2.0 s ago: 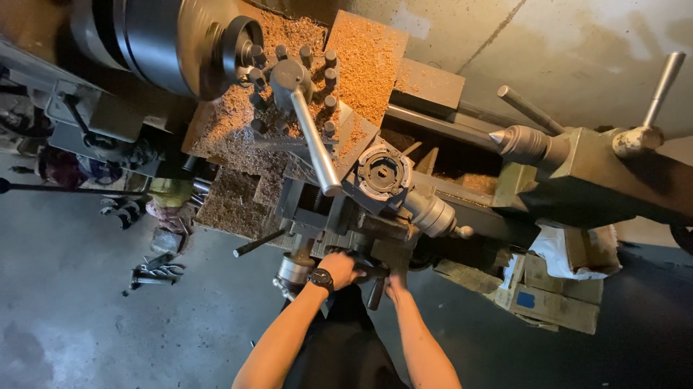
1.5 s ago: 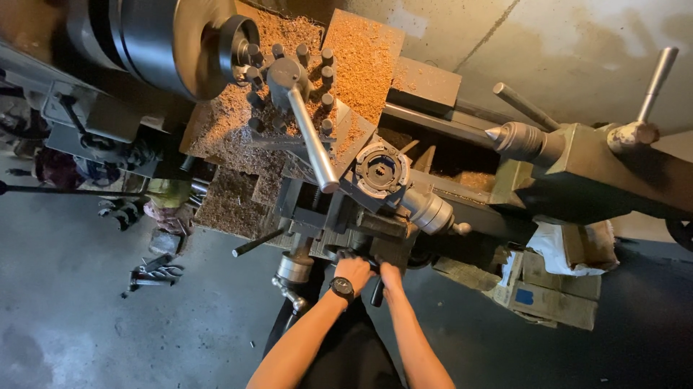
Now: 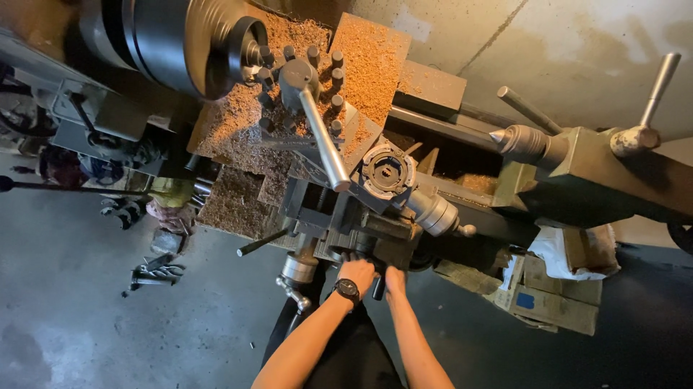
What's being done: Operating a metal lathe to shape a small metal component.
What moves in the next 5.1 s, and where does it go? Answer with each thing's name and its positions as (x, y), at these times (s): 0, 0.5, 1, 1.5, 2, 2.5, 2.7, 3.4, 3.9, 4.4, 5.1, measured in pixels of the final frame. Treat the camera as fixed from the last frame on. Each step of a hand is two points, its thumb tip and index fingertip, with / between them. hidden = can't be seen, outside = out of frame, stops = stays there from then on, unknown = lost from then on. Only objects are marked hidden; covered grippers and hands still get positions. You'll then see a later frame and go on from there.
black carriage handwheel: (362, 260) (361, 259) (362, 264) (363, 264) (359, 262) (359, 263) (359, 263) (364, 263) (375, 269) (375, 269) (360, 265)
left hand: (377, 275)/(366, 273) (382, 276)/(372, 267) (368, 275)/(352, 267) (378, 275)/(361, 274) (378, 278)/(371, 276) (375, 277)/(371, 275) (374, 279)/(370, 279) (378, 286)/(374, 270) (300, 280)/(290, 266) (316, 284)/(285, 270) (313, 282)/(290, 277)
right hand: (389, 265)/(385, 265) (387, 260)/(380, 261) (391, 261)/(383, 259) (390, 263)/(384, 259) (385, 265)/(378, 267) (389, 263)/(381, 263) (390, 263)/(382, 263) (398, 266)/(394, 262) (386, 293)/(392, 302) (395, 285)/(393, 286) (383, 277)/(391, 265)

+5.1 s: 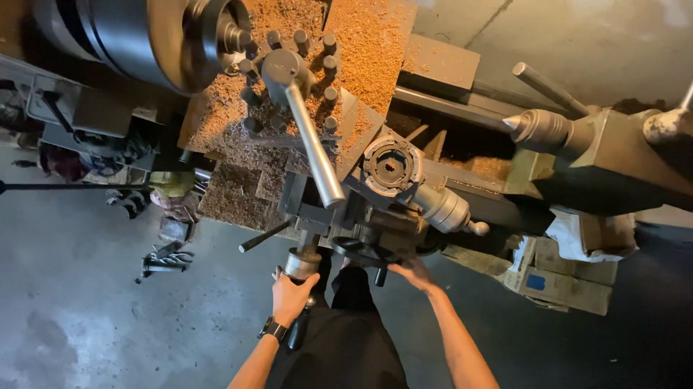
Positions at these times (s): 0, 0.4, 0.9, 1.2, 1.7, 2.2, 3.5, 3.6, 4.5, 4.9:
left hand: (316, 275)/(293, 269) (316, 275)/(295, 272) (370, 262)/(351, 258) (371, 244)/(368, 256) (354, 241)/(350, 245) (362, 248)/(365, 254) (367, 248)/(365, 257) (372, 249)/(361, 253) (349, 242)/(345, 246) (361, 248)/(325, 244)
right hand: (389, 265)/(397, 251) (385, 264)/(387, 259) (377, 260)/(382, 257) (373, 257)/(379, 252) (380, 265)/(388, 255) (370, 262)/(376, 257) (372, 262)/(378, 256) (371, 261)/(377, 256) (375, 266)/(381, 263) (367, 263)/(374, 259)

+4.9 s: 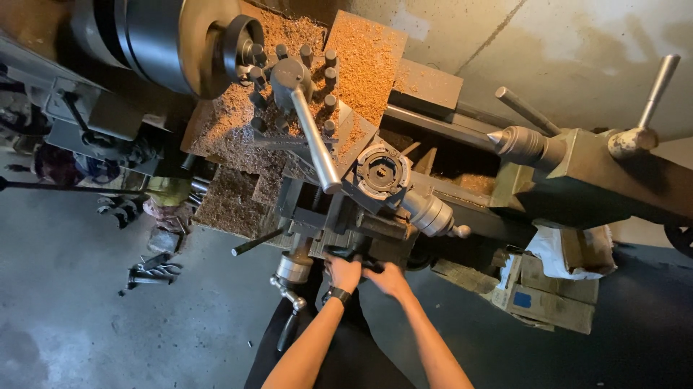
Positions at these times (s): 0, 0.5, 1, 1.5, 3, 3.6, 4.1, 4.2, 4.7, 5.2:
left hand: (356, 257)/(320, 253) (345, 250)/(328, 248) (338, 244)/(336, 248) (360, 258)/(323, 250) (301, 275)/(279, 261) (311, 284)/(279, 273) stops
right hand: (361, 272)/(368, 269) (365, 270)/(370, 264) (368, 273)/(379, 265) (360, 269)/(370, 269) (364, 273)/(372, 274) (357, 271)/(367, 273) (352, 271)/(378, 283) (349, 270)/(372, 280) (345, 269)/(362, 267) (342, 268)/(366, 264)

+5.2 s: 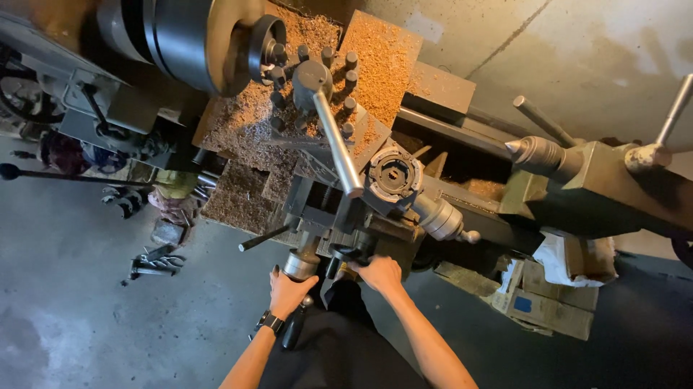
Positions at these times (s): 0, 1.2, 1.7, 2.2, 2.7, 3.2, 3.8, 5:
left hand: (316, 278)/(280, 265) (316, 277)/(281, 263) (317, 277)/(283, 263) (316, 277)/(287, 264) (315, 277)/(289, 267) (312, 276)/(281, 263) (354, 276)/(349, 264) (368, 277)/(360, 272)
right hand: (349, 266)/(372, 263) (344, 261)/(366, 260) (341, 260)/(366, 254) (340, 259)/(367, 253) (340, 261)/(367, 261) (378, 255)/(378, 265) (382, 267)/(376, 267) (378, 264)/(372, 266)

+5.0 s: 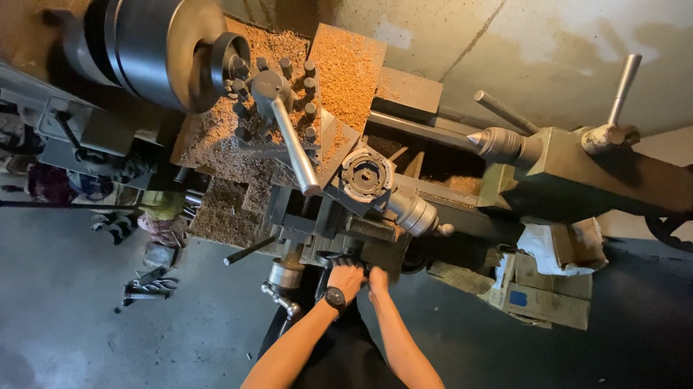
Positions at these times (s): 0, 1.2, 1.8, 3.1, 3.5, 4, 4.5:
left hand: (363, 279)/(355, 275) (363, 277)/(349, 275) (363, 280)/(351, 273) (366, 276)/(355, 275) (365, 280)/(355, 272) (355, 277)/(339, 274) (365, 277)/(348, 276)

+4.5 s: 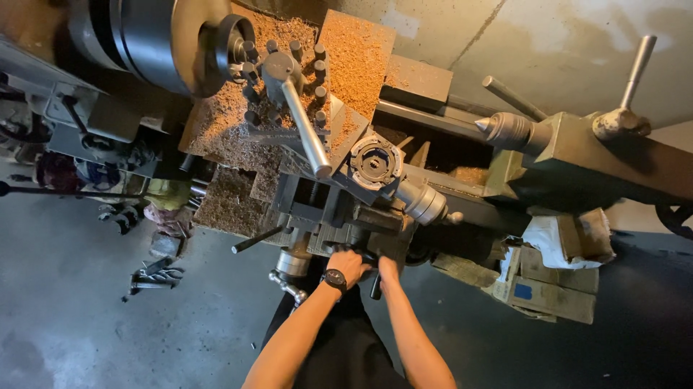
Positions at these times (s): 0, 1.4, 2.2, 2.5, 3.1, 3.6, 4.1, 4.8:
left hand: (371, 268)/(354, 267) (363, 269)/(349, 267) (366, 270)/(361, 269) (367, 272)/(356, 263) (359, 271)/(344, 264) (372, 272)/(355, 272) (375, 275)/(367, 271) (398, 291)/(396, 277)
right hand: (380, 251)/(377, 258) (386, 256)/(386, 256) (378, 258)/(371, 261) (380, 254)/(373, 257) (386, 252)/(380, 252) (389, 253)/(380, 253) (383, 272)/(377, 276) (333, 278)/(325, 289)

